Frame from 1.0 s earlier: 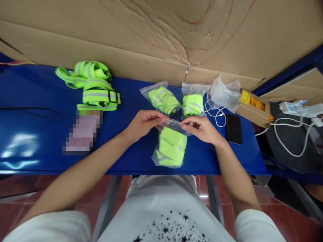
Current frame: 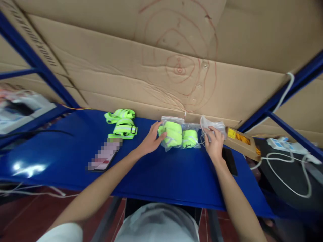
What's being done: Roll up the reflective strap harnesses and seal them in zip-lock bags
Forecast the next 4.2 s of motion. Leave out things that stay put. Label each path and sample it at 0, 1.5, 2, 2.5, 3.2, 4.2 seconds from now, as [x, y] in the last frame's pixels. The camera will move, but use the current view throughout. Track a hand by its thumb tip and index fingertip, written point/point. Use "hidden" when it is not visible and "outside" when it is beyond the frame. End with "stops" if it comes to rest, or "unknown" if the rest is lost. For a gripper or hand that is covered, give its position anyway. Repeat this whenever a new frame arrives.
zip-lock bag with rolled neon harness: [173, 133] [163, 130] stops
neon reflective harness with black buckles: [124, 129] [149, 162] [169, 185] [160, 154] [181, 139] [178, 150]
clear zip-lock bag: [211, 128] [197, 136] [189, 155] stops
left hand: [164, 133]/[161, 122] [147, 160]/[151, 166] [169, 187]/[171, 173] [156, 180]/[161, 160] [163, 182]/[165, 171] [156, 178]/[162, 174]
right hand: [207, 135]/[203, 129] [188, 155]/[185, 149] [170, 162]/[172, 163] [160, 137]/[164, 141] [189, 118]/[193, 125] [177, 192]/[165, 185]

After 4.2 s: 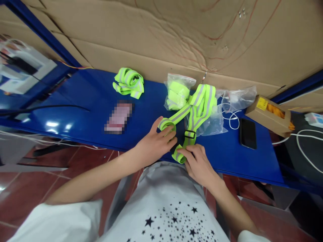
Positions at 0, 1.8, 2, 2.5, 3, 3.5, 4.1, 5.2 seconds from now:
neon reflective harness with black buckles: [194, 118] [195, 105] [192, 101] [186, 105] [189, 128] [179, 131] [204, 114] [197, 101]
left hand: [170, 143]/[176, 140] [53, 36]/[47, 12] unknown
right hand: [190, 157]/[179, 150] outside outside outside [214, 109]/[208, 93] [190, 119]/[196, 94] [228, 52]/[216, 74] [199, 91]/[200, 71]

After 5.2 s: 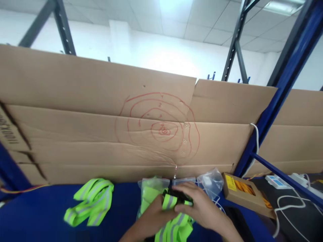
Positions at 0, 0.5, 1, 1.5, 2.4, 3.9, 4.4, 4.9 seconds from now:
neon reflective harness with black buckles: [175, 218] [175, 203] [180, 209] [169, 229] [175, 205] [189, 184] [186, 179] [188, 181]
left hand: [182, 208]/[179, 193] [181, 213]/[189, 202] [189, 233]/[193, 229] [180, 217]/[186, 231] [179, 221]/[181, 233] [179, 224]/[176, 226] [177, 233]/[186, 220] [181, 225]/[178, 240]
right hand: [174, 208]/[170, 182] [176, 192]/[176, 195] [177, 188]/[177, 195] [173, 202]/[167, 190] [176, 195]/[180, 203] unknown

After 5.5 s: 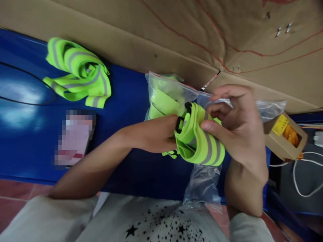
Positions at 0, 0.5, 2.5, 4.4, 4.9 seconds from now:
neon reflective harness with black buckles: [199, 136] [223, 116] [217, 119] [227, 127] [213, 113]
left hand: [191, 144]/[191, 150] [205, 153]/[205, 145] [218, 161]/[197, 145] [213, 158]/[206, 88] [215, 139]/[204, 98]
right hand: [199, 126]/[203, 107] [214, 131]/[221, 98] [200, 136]/[218, 97] unknown

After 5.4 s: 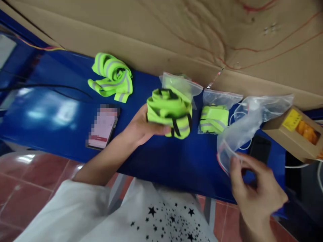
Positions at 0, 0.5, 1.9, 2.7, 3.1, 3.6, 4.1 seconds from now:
neon reflective harness with black buckles: [170, 113] [185, 123] [173, 108] [180, 110] [179, 117] [186, 119] [191, 122]
clear zip-lock bag: [211, 118] [226, 86] [217, 68] [208, 67] [191, 54] [181, 60] [156, 69]
left hand: [174, 133]/[177, 106] [184, 139]/[183, 107] [172, 117]/[168, 98] [177, 133]/[169, 99] [173, 115]/[176, 106] [176, 120]/[183, 105] [179, 135]/[186, 103]

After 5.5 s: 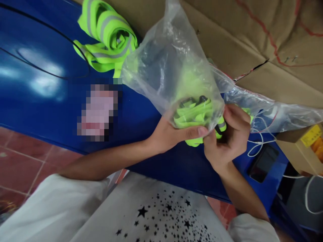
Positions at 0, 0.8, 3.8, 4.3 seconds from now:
neon reflective harness with black buckles: [197, 121] [200, 128] [197, 138] [200, 131]
clear zip-lock bag: [174, 71] [194, 81] [205, 86] [202, 74]
left hand: [208, 133]/[202, 102] [212, 137]/[209, 113] [211, 144]/[215, 131] [209, 140]/[208, 108]
right hand: [207, 130]/[221, 108] [209, 123]/[213, 108] [226, 127]/[212, 114] [225, 131]/[220, 116]

